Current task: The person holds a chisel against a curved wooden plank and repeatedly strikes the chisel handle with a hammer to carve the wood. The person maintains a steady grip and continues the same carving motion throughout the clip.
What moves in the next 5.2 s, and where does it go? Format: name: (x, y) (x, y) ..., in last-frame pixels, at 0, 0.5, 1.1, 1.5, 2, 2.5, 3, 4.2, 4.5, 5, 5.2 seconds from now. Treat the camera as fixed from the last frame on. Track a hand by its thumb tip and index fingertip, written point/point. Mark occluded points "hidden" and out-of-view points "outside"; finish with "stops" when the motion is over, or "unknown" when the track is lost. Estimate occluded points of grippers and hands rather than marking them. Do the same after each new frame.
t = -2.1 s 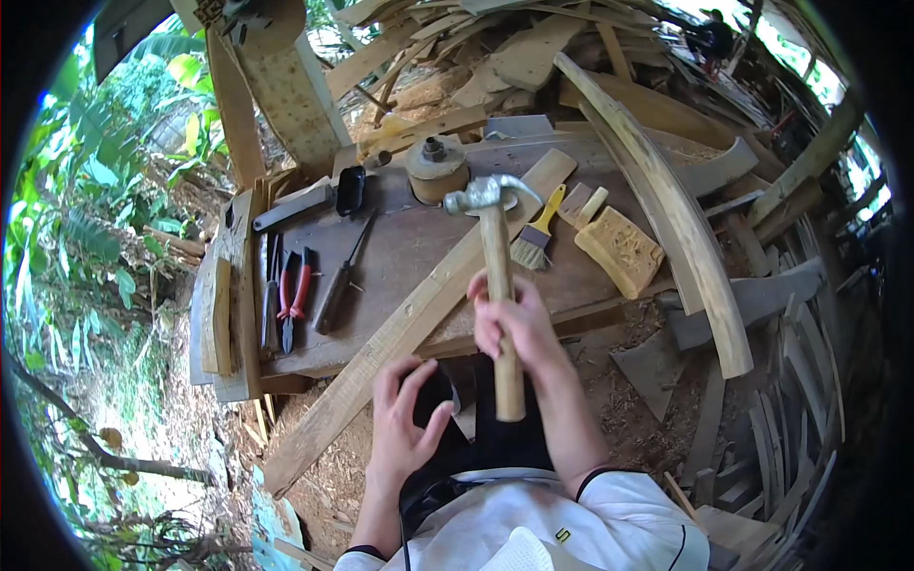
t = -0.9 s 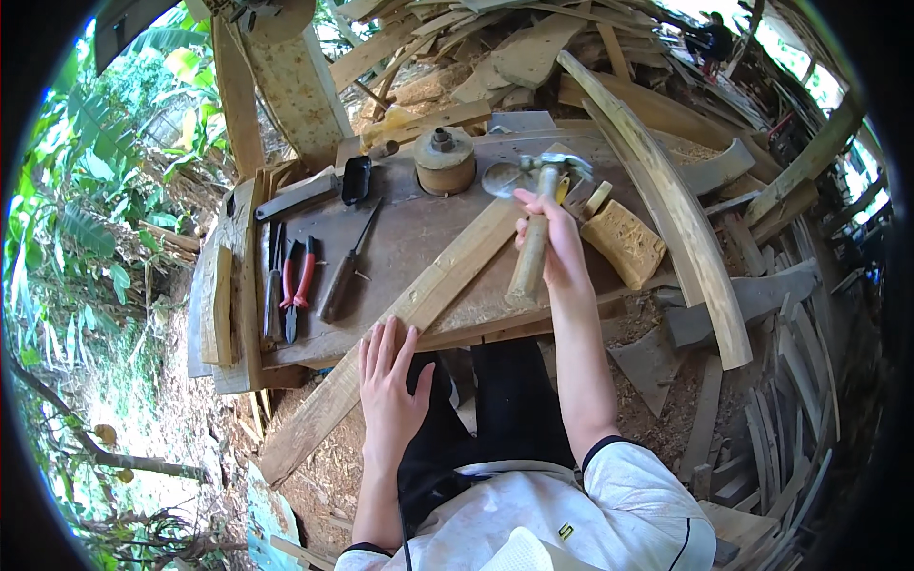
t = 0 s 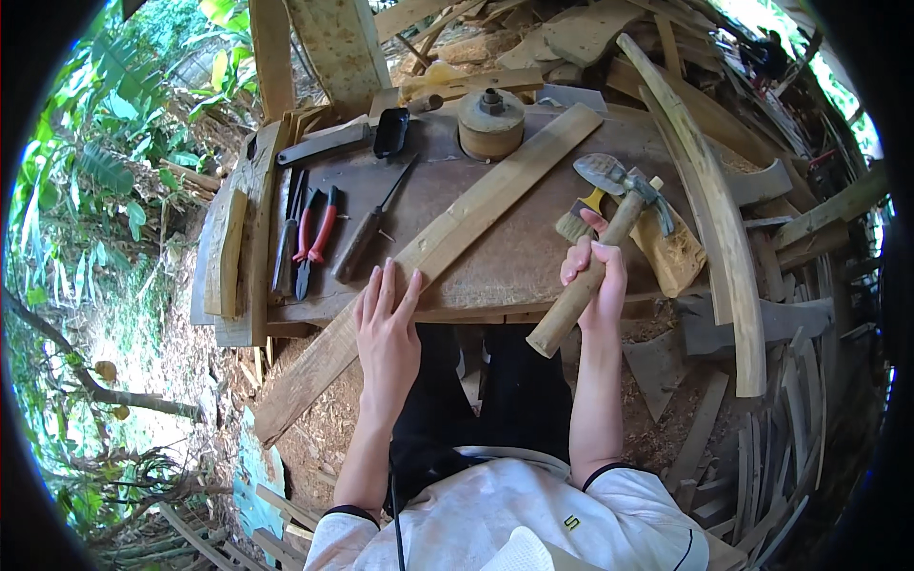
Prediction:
chisel with dark wooden handle: (374, 217) (374, 217) (371, 214) (383, 197) (387, 281) (429, 296) (478, 289) (521, 273) (518, 271) (513, 247) (520, 243)
left hand: (403, 312)/(418, 272) (358, 271)/(335, 247) (362, 241)/(340, 223) (404, 184)/(402, 188) (405, 265)/(402, 266) (475, 309)/(452, 306) (537, 354)/(503, 338) (547, 337)/(531, 324) (544, 342)/(531, 322) (545, 305)/(535, 285) (545, 300)/(546, 281)
right hand: (597, 245)/(584, 213) (589, 245)/(571, 216) (589, 245)/(570, 216) (589, 243)/(570, 215) (589, 244)/(569, 217) (587, 244)/(569, 217) (588, 244)/(569, 218) (587, 243)/(566, 219) (587, 245)/(565, 222) (587, 243)/(562, 220) (593, 242)/(570, 219)

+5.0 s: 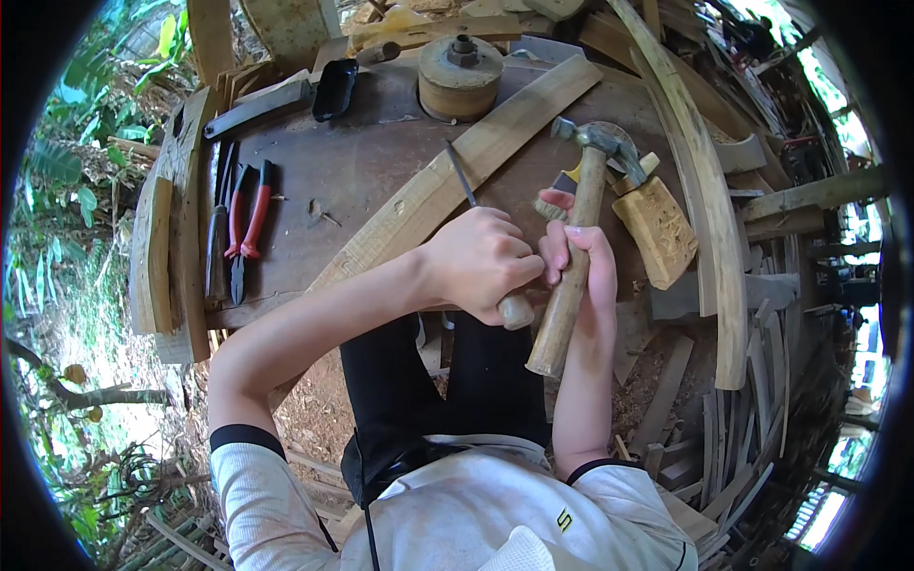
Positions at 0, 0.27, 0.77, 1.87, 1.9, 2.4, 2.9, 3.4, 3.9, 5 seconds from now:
claw hammer with wooden handle: (581, 231) (589, 231) (605, 246) (613, 416) (610, 418) (577, 410) (564, 412) (568, 415) (568, 415) (603, 378)
chisel with dark wooden handle: (484, 228) (491, 221) (490, 231) (510, 228) (511, 229) (507, 230) (490, 212) (482, 223) (489, 209) (532, 212)
long flat wooden plank: (398, 226) (398, 226) (398, 226) (398, 226) (398, 226) (398, 226) (403, 225) (415, 238) (393, 229) (391, 218)
left hand: (523, 299)/(512, 277) (521, 290)/(523, 269) (517, 310)/(518, 287) (537, 305)/(542, 287) (537, 302)/(541, 284) (537, 304)/(529, 281) (528, 283)/(516, 259) (528, 278)/(509, 268) (547, 263)/(522, 254) (572, 277)/(568, 259)
right hand: (576, 230)/(544, 197) (582, 228)/(553, 197) (590, 261)/(570, 220) (593, 433)/(575, 395) (583, 430)/(568, 402) (559, 451)/(548, 399) (540, 421)/(536, 407) (544, 436)/(539, 415) (554, 441)/(530, 398) (593, 435)/(569, 382)

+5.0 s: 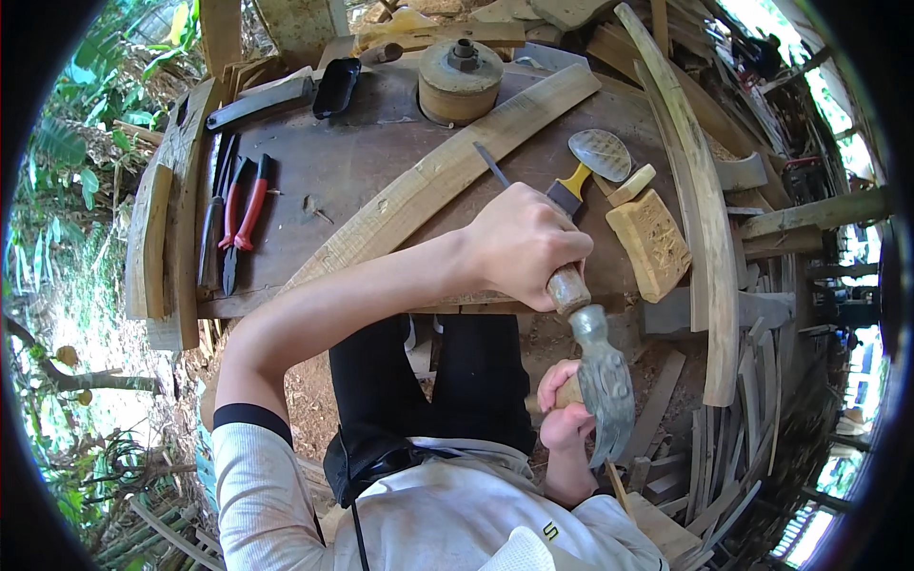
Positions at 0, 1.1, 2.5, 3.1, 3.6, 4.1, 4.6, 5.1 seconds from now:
claw hammer with wooden handle: (588, 388) (573, 408) (565, 395) (542, 396) (549, 393) (550, 394) (553, 394) (559, 412)
left hand: (562, 285)/(559, 267) (552, 296)/(553, 273) (552, 294)/(540, 274) (540, 296)/(544, 275) (540, 295)/(545, 274) stops
right hand: (575, 445)/(555, 391) (582, 428)/(542, 384) (608, 397)/(547, 388) (593, 414)/(531, 396) (595, 408)/(540, 390) (601, 409)/(544, 392) (597, 408)/(540, 391) (597, 418)/(542, 396)

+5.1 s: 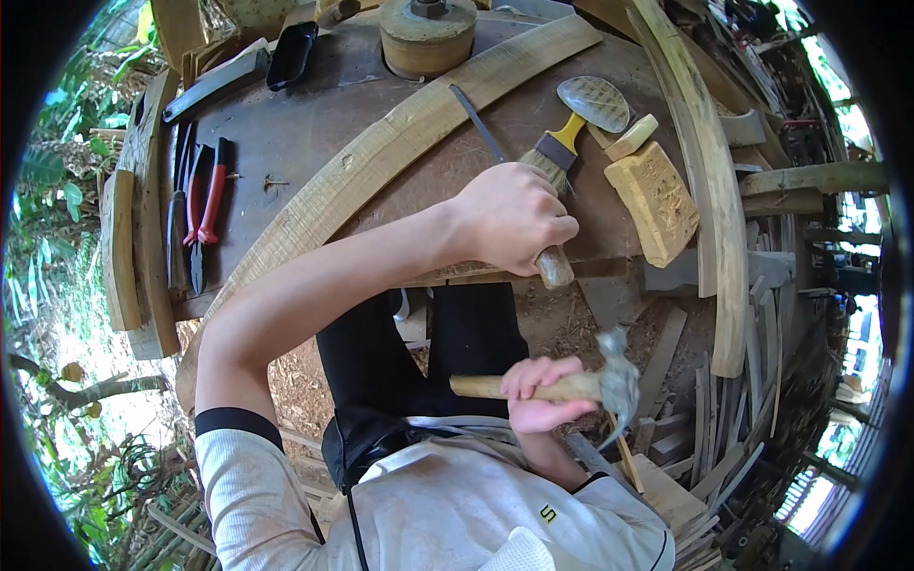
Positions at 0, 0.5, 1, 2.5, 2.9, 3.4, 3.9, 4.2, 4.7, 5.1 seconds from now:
claw hammer with wooden handle: (560, 387) (565, 390) (555, 373) (561, 396) (556, 394) (533, 381) (550, 380) (536, 377) (545, 374) (547, 380)
right hand: (601, 394)/(541, 369) (605, 403)/(548, 373) (594, 389)/(536, 363) (590, 427)/(538, 385) (588, 427)/(535, 384) (551, 418)/(508, 376) (577, 409)/(527, 372) (551, 405)/(514, 370) (563, 392)/(520, 366) (566, 400)/(522, 370)

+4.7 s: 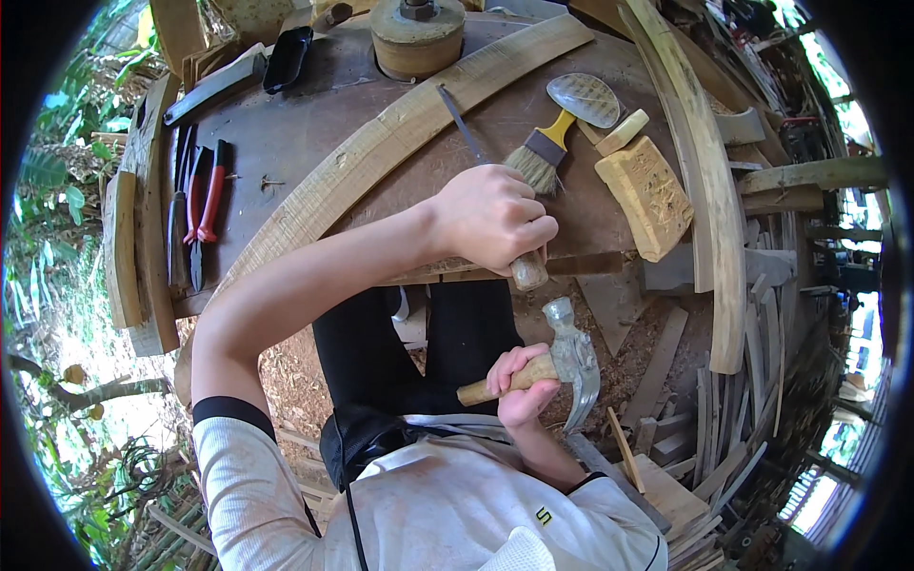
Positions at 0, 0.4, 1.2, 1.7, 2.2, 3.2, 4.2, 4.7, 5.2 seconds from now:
claw hammer with wooden handle: (538, 371) (541, 377) (542, 375) (542, 376) (538, 373) (549, 384) (560, 396) (566, 418) (549, 397)
right hand: (556, 389)/(514, 363) (560, 396)/(516, 368) (562, 396)/(517, 368) (561, 399)/(516, 369) (514, 402)/(514, 370) (533, 410)/(515, 370) (556, 432)/(524, 381) (551, 454)/(529, 395) (507, 403)/(516, 381)

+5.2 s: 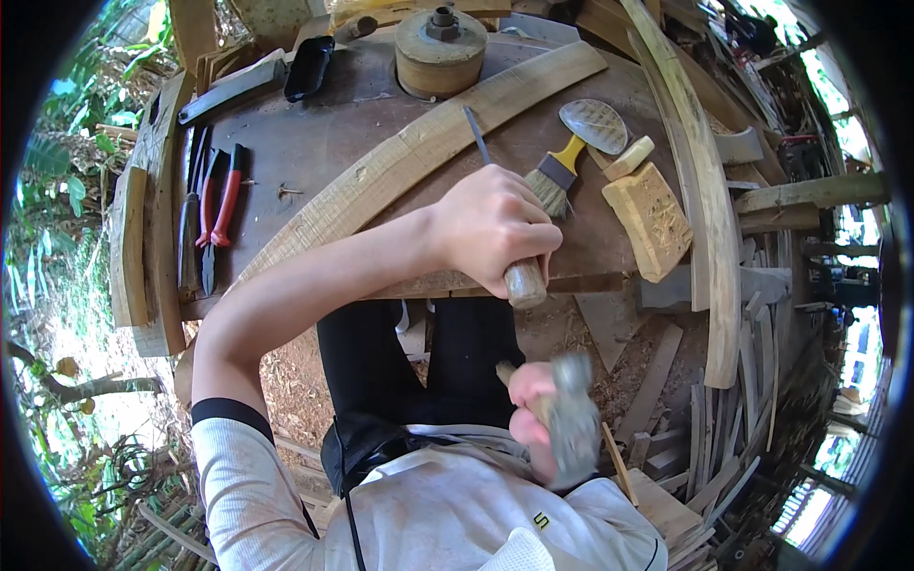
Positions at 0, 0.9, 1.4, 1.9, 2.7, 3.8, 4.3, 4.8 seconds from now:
claw hammer with wooden handle: (553, 408) (543, 391) (533, 368) (537, 379) (550, 374) (542, 384) (546, 370) (561, 387)
right hand: (513, 414)/(521, 393) (511, 403)/(514, 387) (516, 377)/(513, 373) (509, 376)/(511, 376) (526, 393)/(525, 372) (507, 372)/(514, 376) (518, 374)/(516, 376) (535, 375)/(526, 371)

